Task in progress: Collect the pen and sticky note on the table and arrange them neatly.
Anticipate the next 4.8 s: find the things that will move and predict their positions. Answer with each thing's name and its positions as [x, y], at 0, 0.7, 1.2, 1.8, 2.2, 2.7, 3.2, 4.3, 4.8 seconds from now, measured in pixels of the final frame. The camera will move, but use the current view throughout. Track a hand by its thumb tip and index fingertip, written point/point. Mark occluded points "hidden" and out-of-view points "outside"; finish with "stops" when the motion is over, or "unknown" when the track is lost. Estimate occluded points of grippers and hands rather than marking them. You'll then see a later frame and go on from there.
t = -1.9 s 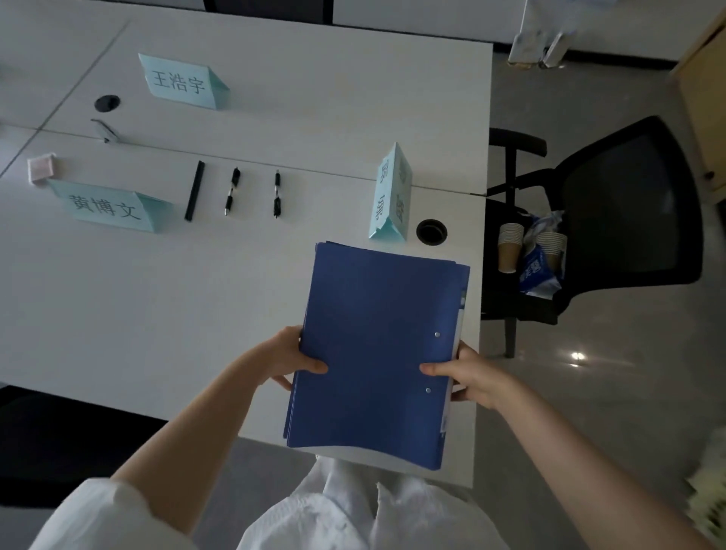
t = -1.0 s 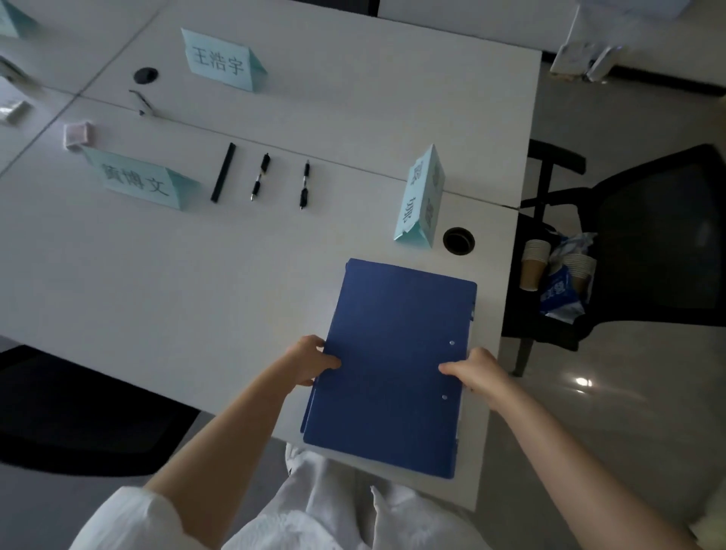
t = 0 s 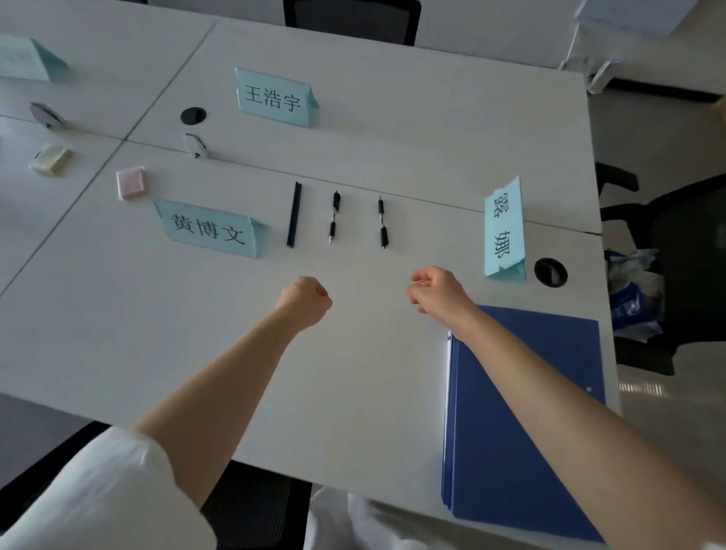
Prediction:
black click pen: [334, 217] [336, 203] [281, 188] [283, 204] [289, 205] [268, 267] outside outside outside
black click pen: [382, 222] [381, 222] [324, 199] [310, 190] [315, 194] [316, 247] [46, 505] outside outside
dark green pencil: [293, 214] [293, 214] [293, 214] [292, 206] [295, 206] [275, 272] outside outside outside
dark green pencil: [297, 214] [297, 214] [297, 214] [300, 215] [319, 220] [319, 268] [38, 532] outside outside
left hand: [322, 300]/[327, 300] [329, 216]/[328, 213] [282, 200]/[278, 198] [292, 217]/[285, 218] [291, 217]/[288, 219] [273, 277]/[277, 281] outside outside outside
right hand: [410, 290]/[409, 281] [383, 213]/[390, 213] [322, 209]/[331, 208] [305, 204]/[313, 203] [321, 207]/[324, 206] [309, 258]/[308, 265] [28, 525]/[15, 536] outside outside

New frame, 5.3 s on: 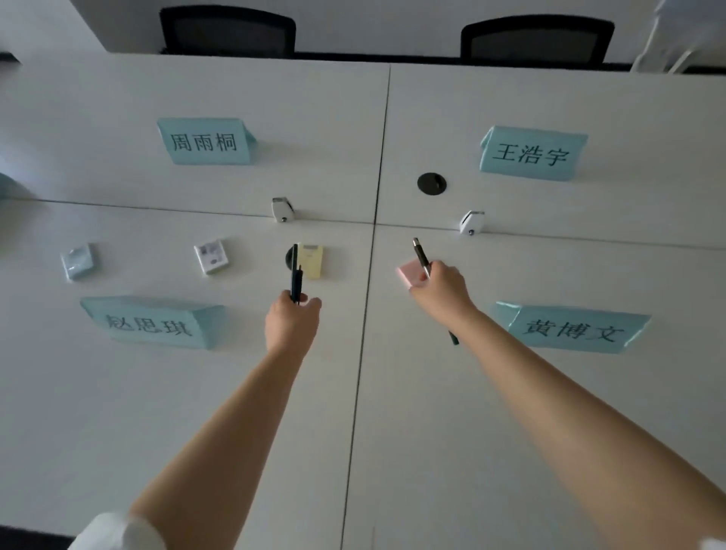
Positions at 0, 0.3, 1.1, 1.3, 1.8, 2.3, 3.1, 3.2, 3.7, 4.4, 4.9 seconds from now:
black click pen: [297, 288] [302, 249] [244, 230] [151, 223] [61, 252] [71, 248] [108, 335] [146, 381] outside outside outside
black click pen: [424, 263] [417, 247] [337, 232] [268, 226] [220, 228] [225, 234] [267, 334] [292, 362] outside outside outside
dark green pencil: [294, 284] [301, 246] [244, 220] [148, 214] [60, 244] [72, 241] [101, 323] [141, 368] outside outside outside
dark green pencil: [444, 315] [405, 304] [310, 276] [288, 269] [247, 258] [263, 293] [305, 382] [332, 412] hidden hidden hidden
pink sticky note pad: [411, 273] [409, 274] [327, 249] [258, 246] [213, 250] [218, 253] [255, 365] [283, 399] outside outside outside
yellow sticky note pad: [309, 261] [314, 256] [257, 229] [165, 221] [83, 255] [89, 255] [139, 350] [174, 399] outside outside outside
light blue sticky note pad: [78, 262] [78, 262] [78, 262] [78, 262] [93, 255] [97, 257] [152, 346] [188, 394] outside outside outside
pale green sticky note pad: [211, 256] [211, 256] [211, 256] [211, 256] [211, 256] [206, 261] [236, 379] [264, 413] outside outside outside
left hand: [311, 302]/[305, 302] [321, 259]/[294, 257] [255, 224]/[242, 244] [171, 219]/[160, 239] [88, 251]/[50, 267] [94, 253]/[73, 266] [136, 343]/[124, 346] [175, 397]/[159, 394] outside outside outside
right hand: [420, 284]/[424, 275] [407, 270]/[425, 260] [308, 251]/[331, 247] [237, 242]/[262, 241] [187, 245]/[227, 234] [197, 258]/[231, 242] [219, 376]/[258, 354] [249, 413]/[286, 385] outside outside outside

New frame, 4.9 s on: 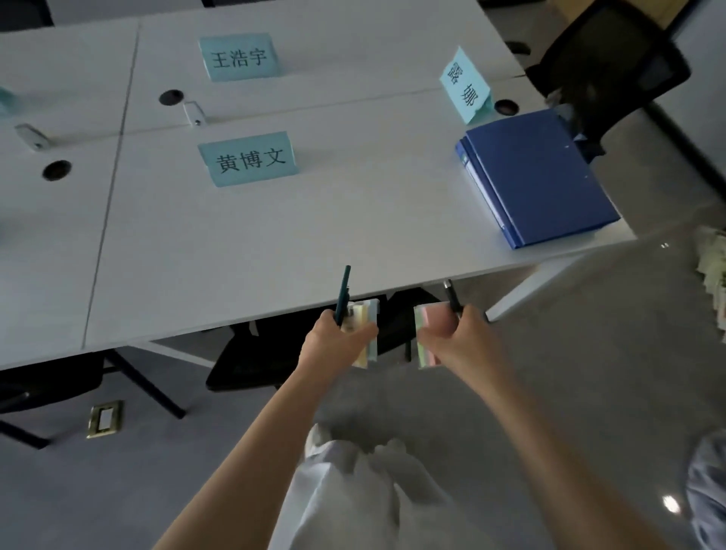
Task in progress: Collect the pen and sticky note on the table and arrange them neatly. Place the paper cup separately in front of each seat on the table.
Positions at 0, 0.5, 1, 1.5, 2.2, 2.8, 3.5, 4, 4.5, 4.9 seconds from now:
black click pen: [343, 310] [384, 254] [390, 222] [408, 214] [453, 204] [477, 206] [477, 206] hidden hidden hidden
black click pen: [454, 301] [479, 220] [455, 199] [457, 196] [476, 190] [491, 214] [491, 214] hidden hidden hidden
dark green pencil: [341, 299] [385, 242] [391, 211] [408, 202] [456, 209] [485, 209] stops
dark green pencil: hidden hidden hidden hidden [493, 207] [481, 215] [481, 215] hidden hidden hidden
pink sticky note pad: [437, 330] [470, 241] [450, 212] [453, 206] stops
yellow sticky note pad: [360, 332] [404, 264] [405, 222] [425, 211] [426, 217] stops
light blue sticky note pad: [373, 330] [415, 261] [413, 219] [436, 206] hidden hidden hidden hidden hidden hidden
pale green sticky note pad: [421, 336] [456, 246] [440, 214] [444, 211] hidden hidden hidden hidden hidden hidden
left hand: [370, 323]/[346, 322] [414, 256]/[389, 261] [416, 223]/[390, 227] [439, 205]/[410, 217] [464, 203]/[466, 203] [476, 206]/[480, 202] [597, 189]/[592, 185] [623, 152]/[625, 145] [580, 110]/[571, 112] [551, 131]/[547, 132]
right hand: [420, 329]/[450, 321] [457, 237]/[478, 234] [439, 211]/[458, 207] [439, 202]/[465, 202] [489, 188]/[483, 193] [524, 190]/[514, 192] [643, 179]/[641, 177] [648, 128]/[640, 132] [584, 85]/[576, 85] [542, 96]/[534, 98]

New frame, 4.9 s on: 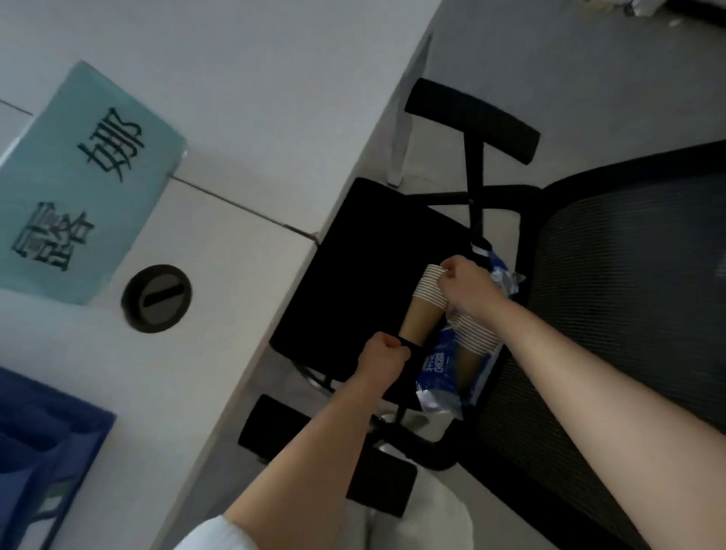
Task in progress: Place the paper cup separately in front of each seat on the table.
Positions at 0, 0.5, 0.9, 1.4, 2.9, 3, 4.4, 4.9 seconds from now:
stack of brown paper cups: [425, 305] [428, 307] [416, 308] [262, 490] outside outside hidden hidden
brown paper cup: hidden hidden hidden hidden [85, 305] [75, 328] hidden hidden
left hand: [407, 352]/[401, 346] [421, 333]/[401, 323] [421, 349]/[383, 332] outside/[226, 359] outside outside unknown
right hand: [443, 274]/[443, 262] [445, 275]/[441, 285] [441, 261]/[430, 270] [289, 488]/[277, 425] [143, 398]/[119, 313] outside unknown

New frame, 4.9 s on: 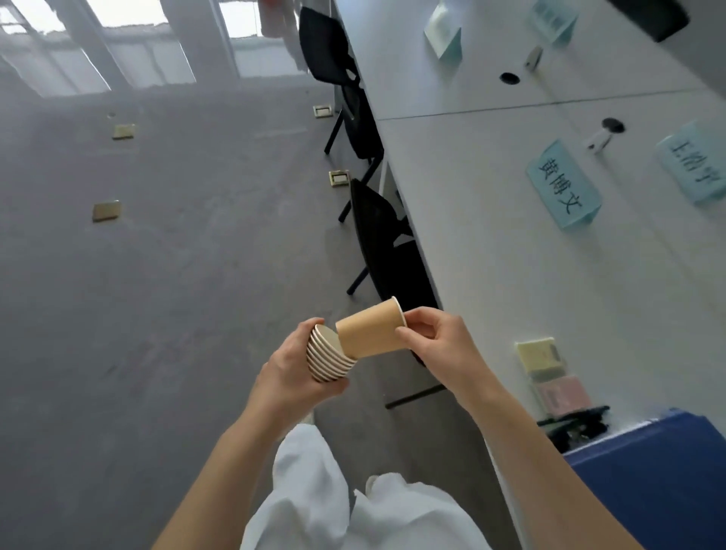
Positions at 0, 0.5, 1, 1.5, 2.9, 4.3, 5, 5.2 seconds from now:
stack of brown paper cups: [328, 356] [323, 213] [366, 154] [352, 124] outside outside outside outside
brown paper cup: [371, 328] [393, 181] [479, 182] [460, 153] hidden hidden hidden hidden
left hand: [348, 384]/[326, 323] [336, 233]/[332, 190] [376, 174]/[374, 138] [359, 142]/[361, 109] outside outside outside outside
right hand: [398, 328]/[394, 321] [419, 205]/[421, 202] [485, 208]/[481, 209] [410, 136]/[410, 134] [375, 20]/[372, 18] outside outside outside

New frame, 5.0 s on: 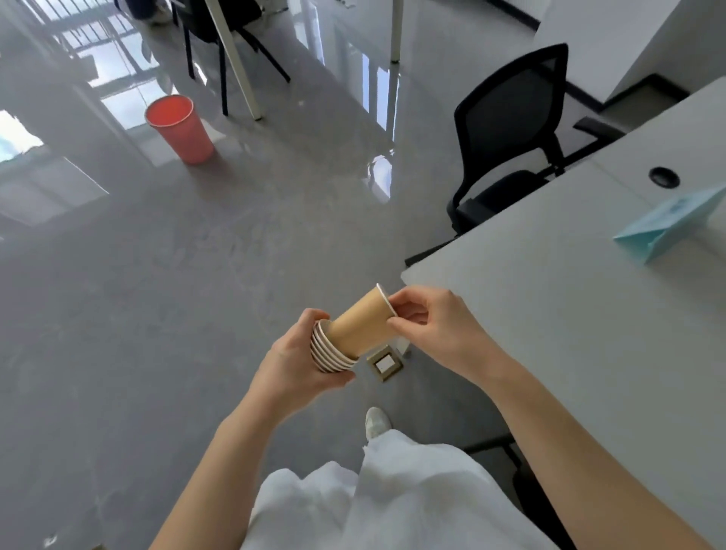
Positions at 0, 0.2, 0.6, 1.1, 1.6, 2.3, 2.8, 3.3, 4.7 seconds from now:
stack of brown paper cups: [330, 349] [336, 282] [332, 177] [391, 100] [469, 76] [493, 60] [459, 0] outside outside
brown paper cup: [363, 322] [379, 253] [379, 199] [462, 180] [577, 198] [577, 212] [577, 212] [577, 212] hidden
left hand: [352, 378]/[332, 328] [355, 307]/[337, 262] [342, 198]/[339, 162] [395, 111]/[407, 85] [472, 88]/[481, 66] [494, 70]/[506, 51] [460, 5]/outside outside outside
right hand: [392, 321]/[384, 307] [404, 240]/[400, 229] [389, 173]/[389, 168] [461, 148]/[463, 145] [570, 170]/[576, 169] [551, 100]/[553, 101] outside outside outside

